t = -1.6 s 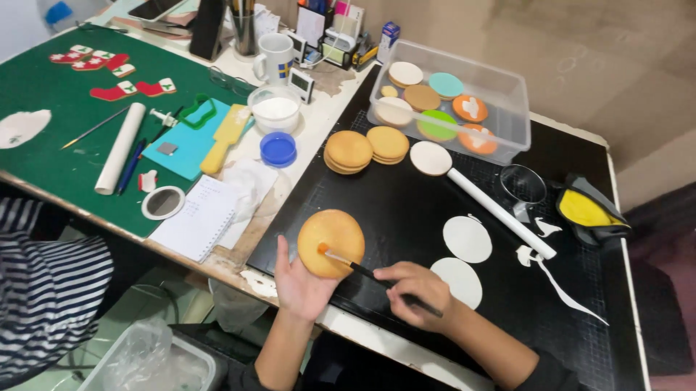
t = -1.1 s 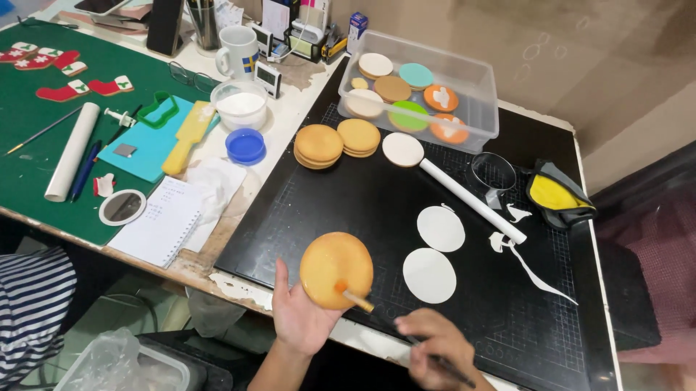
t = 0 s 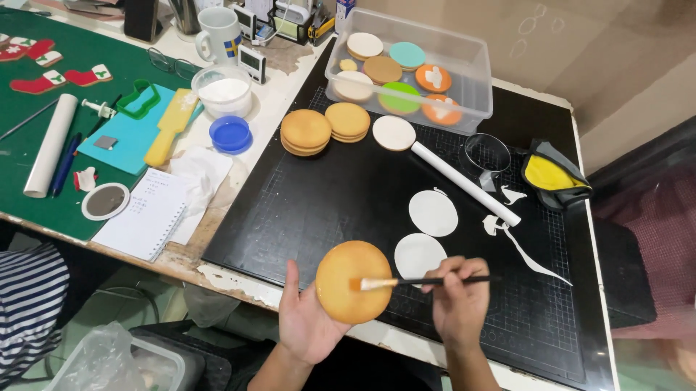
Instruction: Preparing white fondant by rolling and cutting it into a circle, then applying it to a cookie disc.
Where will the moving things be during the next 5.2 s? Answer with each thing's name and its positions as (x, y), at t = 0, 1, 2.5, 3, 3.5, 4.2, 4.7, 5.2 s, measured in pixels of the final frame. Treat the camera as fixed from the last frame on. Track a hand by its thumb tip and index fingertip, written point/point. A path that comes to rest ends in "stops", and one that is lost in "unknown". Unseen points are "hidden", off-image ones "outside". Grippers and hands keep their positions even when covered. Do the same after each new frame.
round golden cookie: (353, 282) (350, 283) (355, 282) (364, 287) (364, 294) (334, 269) (340, 268) (363, 286)
black-handled paintbrush: (424, 281) (445, 276) (439, 318) (405, 342) (459, 304) (435, 322) (410, 353) (408, 323)
left hand: (289, 262)/(357, 255) (287, 261)/(351, 253) (292, 262)/(358, 255) (300, 265)/(368, 262) (301, 266)/(371, 265) (269, 255)/(336, 243) (274, 253)/(342, 242) (296, 258)/(369, 257)
right hand: (448, 275)/(459, 276) (467, 292)/(483, 291) (454, 351)/(463, 358) (425, 374)/(435, 383) (480, 331)/(494, 334) (448, 354)/(460, 357) (427, 388)/(418, 389) (421, 349)/(431, 355)

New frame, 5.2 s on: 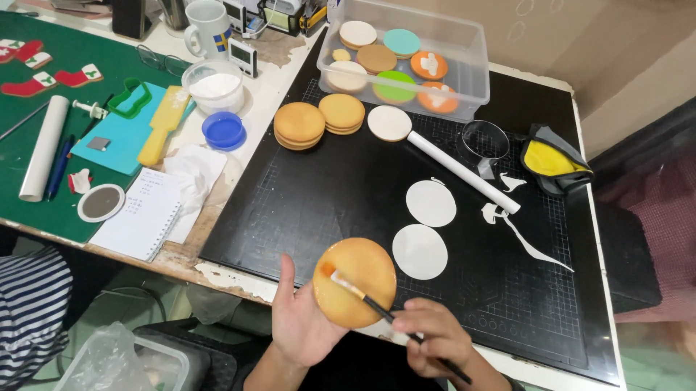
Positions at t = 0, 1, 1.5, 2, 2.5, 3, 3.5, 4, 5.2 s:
round golden cookie: (355, 282) (310, 259) (182, 278) (249, 271) (348, 246) (354, 244) stops
black-handled paintbrush: (394, 320) (404, 320) (256, 181) (229, 179) stops
small gray square scraper: (485, 168) (485, 168) (485, 168) (485, 168) (485, 168) (484, 174) (469, 161) (446, 177) (457, 187)
left hand: (285, 257)/(359, 253) (241, 254)/(306, 234) (116, 306)/(159, 264) (194, 267)/(235, 246) (317, 225)/(338, 221) (340, 201)/(333, 190) (353, 127)/(357, 118) (343, 122)/(347, 112) (367, 142)/(374, 140)
right hand: (413, 344)/(423, 350) (427, 348)/(437, 356) (262, 204)/(248, 193) (315, 191)/(300, 172) (481, 168)/(502, 176) (485, 183)/(495, 177) (471, 169)/(470, 158) (450, 178)/(447, 174) (464, 183)/(465, 182)

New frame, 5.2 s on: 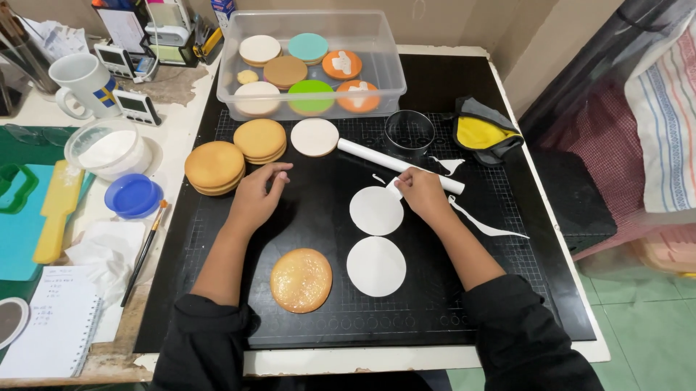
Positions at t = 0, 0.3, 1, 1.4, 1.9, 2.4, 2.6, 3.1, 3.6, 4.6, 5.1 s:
white fondant circle: (376, 211) (376, 211) (376, 211) (369, 215) (347, 255) (293, 294) (255, 289) (272, 286) (306, 279) (304, 283) (304, 285)
small gray square scraper: (395, 188) (394, 188) (390, 194) (379, 201) (354, 232) (301, 193) (283, 179) (331, 201) stops
left hand: (281, 174)/(290, 169) (282, 174)/(292, 169) (289, 181)/(298, 173) (292, 182)/(302, 174) (311, 186)/(354, 195) (248, 256)/(308, 255) (195, 277)/(262, 249) (234, 288)/(273, 246) (298, 276)/(289, 250) (266, 283)/(273, 256) (269, 283)/(275, 256)
right hand: (400, 183)/(401, 181) (399, 185)/(399, 182) (385, 199)/(392, 191) (386, 208)/(385, 198) (348, 246)/(345, 225) (282, 255)/(264, 255) (288, 181)/(288, 177) (317, 231)/(285, 228) (315, 267)/(305, 260) (318, 270)/(309, 263) (319, 271)/(310, 264)

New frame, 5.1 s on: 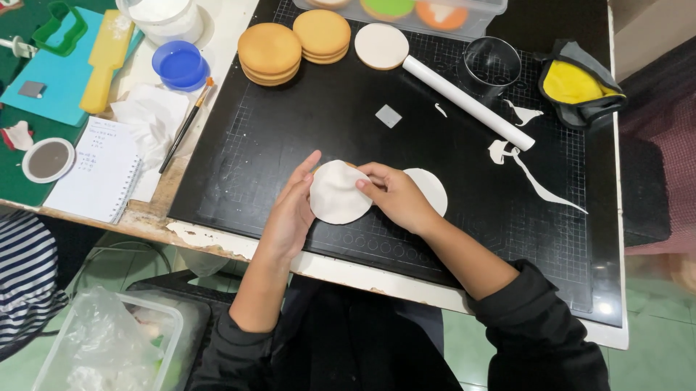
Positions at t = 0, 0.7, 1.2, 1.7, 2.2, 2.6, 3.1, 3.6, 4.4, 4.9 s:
round golden cookie: (341, 192) (341, 192) (336, 195) (331, 197) (326, 199) (331, 228) (345, 241) (338, 237) (350, 248) (371, 223)
white fondant circle: (340, 192) (339, 193) (336, 194) (336, 194) (327, 199) (332, 233) (345, 243) (338, 240) (351, 248) (371, 223)
left hand: (310, 178)/(318, 155) (304, 175)/(311, 152) (270, 168)/(273, 142) (260, 200)/(263, 172) (274, 190)/(311, 173) (266, 222)/(333, 198) (279, 233)/(346, 211) (269, 232)/(337, 207) (287, 226)/(346, 207) (326, 215)/(356, 182)
right hand: (359, 182)/(350, 174) (356, 180)/(347, 173) (364, 170)/(358, 150) (375, 160)/(370, 147) (377, 159)/(363, 151) (369, 271)/(340, 234) (379, 262)/(344, 215) (380, 256)/(345, 211) (389, 237)/(356, 189) (388, 301)/(367, 216)

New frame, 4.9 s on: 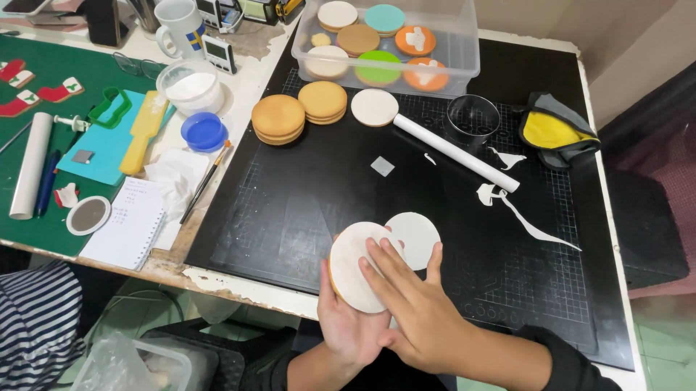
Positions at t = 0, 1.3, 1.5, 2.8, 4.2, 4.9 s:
round golden cookie: (364, 267) (353, 271) (352, 277) (363, 277) (362, 260) (360, 261)
white fondant circle: (365, 267) (354, 271) (354, 277) (365, 277) (364, 260) (362, 261)
left hand: (324, 261)/(350, 231) (311, 251)/(340, 223) (311, 254)/(342, 227) (322, 253)/(359, 225) (321, 249)/(347, 219) (317, 250)/(345, 220)
right hand: (379, 340)/(361, 261) (430, 348)/(355, 310) (429, 357)/(353, 316) (387, 360)/(349, 266) (373, 356)/(342, 273) (375, 360)/(341, 276)

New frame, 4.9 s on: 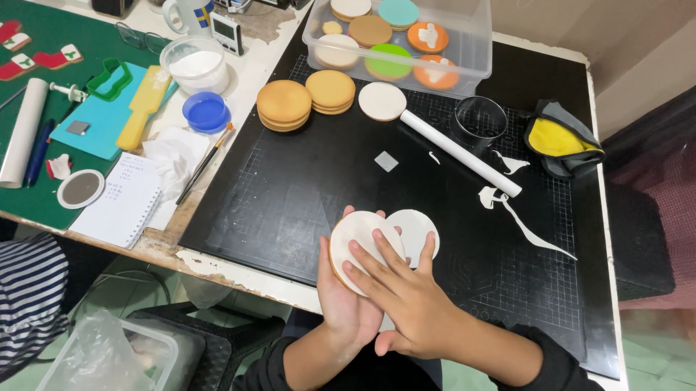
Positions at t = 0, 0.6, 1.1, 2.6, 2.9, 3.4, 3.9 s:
round golden cookie: (365, 253) (373, 266) (360, 278) (352, 277) (350, 274) (347, 268) (349, 267)
white fondant circle: (367, 253) (374, 266) (361, 278) (353, 276) (351, 274) (349, 268) (350, 267)
left hand: (323, 238)/(353, 210) (317, 246)/(359, 216) (305, 250)/(354, 218) (313, 252)/(337, 219) (313, 250)/(334, 220) (309, 245)/(332, 216) (309, 246)/(332, 214)
right hand: (378, 353)/(346, 267) (353, 331)/(380, 267) (375, 337)/(393, 254) (392, 347)/(367, 257) (366, 387)/(344, 275) (365, 383)/(348, 282) (378, 380)/(351, 275)

